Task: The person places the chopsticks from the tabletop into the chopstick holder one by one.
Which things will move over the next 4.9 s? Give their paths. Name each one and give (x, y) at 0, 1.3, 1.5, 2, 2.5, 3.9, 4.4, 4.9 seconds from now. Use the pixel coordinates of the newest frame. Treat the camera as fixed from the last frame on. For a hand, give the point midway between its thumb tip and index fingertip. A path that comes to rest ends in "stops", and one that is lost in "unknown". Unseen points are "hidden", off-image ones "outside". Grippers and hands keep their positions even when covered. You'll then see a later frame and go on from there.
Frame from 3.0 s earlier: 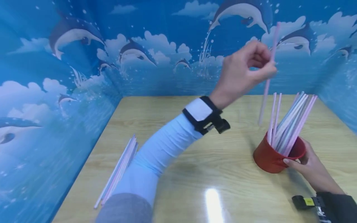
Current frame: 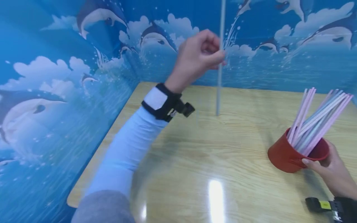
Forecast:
pale green chopstick: (221, 56) (299, 114) stops
white chopstick: hidden hidden hidden hidden (136, 153) (303, 117) (300, 117) (300, 117)
left hand: (222, 56) (254, 119) (179, 126) (144, 143) (150, 136) (313, 125) (211, 121) (153, 141)

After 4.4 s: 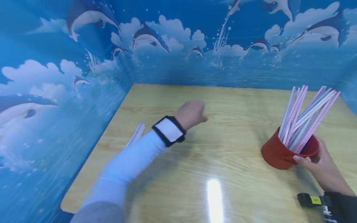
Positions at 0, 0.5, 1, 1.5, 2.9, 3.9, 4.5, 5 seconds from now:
blue chopstick: (137, 159) (137, 159) (158, 139) (297, 53) (290, 117) (290, 117) hidden hidden
white chopstick: hidden hidden hidden hidden (130, 150) (145, 140) (304, 78) (287, 113)
left hand: (203, 121) (147, 142) (169, 123) (297, 48) (197, 125) (151, 131) (302, 79) (295, 128)

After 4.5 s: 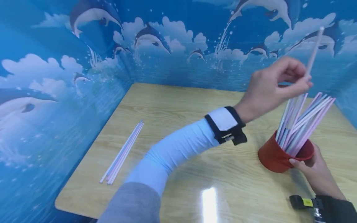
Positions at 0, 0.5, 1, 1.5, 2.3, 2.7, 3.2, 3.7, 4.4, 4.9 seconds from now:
white chopstick: (306, 81) (287, 115) stops
white chopstick: (128, 152) (128, 152) (129, 151) (130, 151) (256, 59) (315, 118) (288, 121) stops
pale pink chopstick: hidden hidden hidden hidden hidden (127, 152) (127, 152) (130, 153) (132, 155) (187, 101)
left hand: (303, 82) (293, 130) (189, 122) (133, 143) (252, 69) (309, 123) (282, 129) (155, 128) (140, 136) (192, 96)

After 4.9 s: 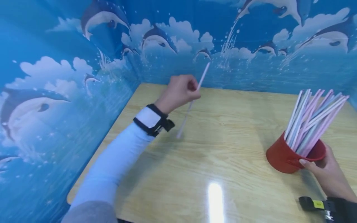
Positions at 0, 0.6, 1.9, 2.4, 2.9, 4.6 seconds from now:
pale pink chopstick: (194, 100) (349, 96) (293, 117) stops
pink chopstick: hidden (135, 151) hidden (138, 148) (203, 64) (300, 119)
left hand: (198, 96) (343, 104) (153, 130) (148, 133) (202, 60) (149, 135)

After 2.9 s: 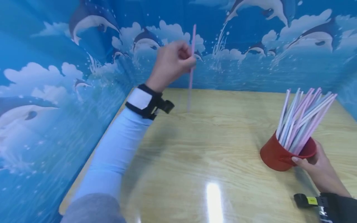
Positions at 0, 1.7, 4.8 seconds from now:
pink chopstick: (192, 67) (289, 118) (289, 118)
pale green chopstick: hidden (132, 151) (291, 110)
left hand: (192, 63) (142, 138) unknown

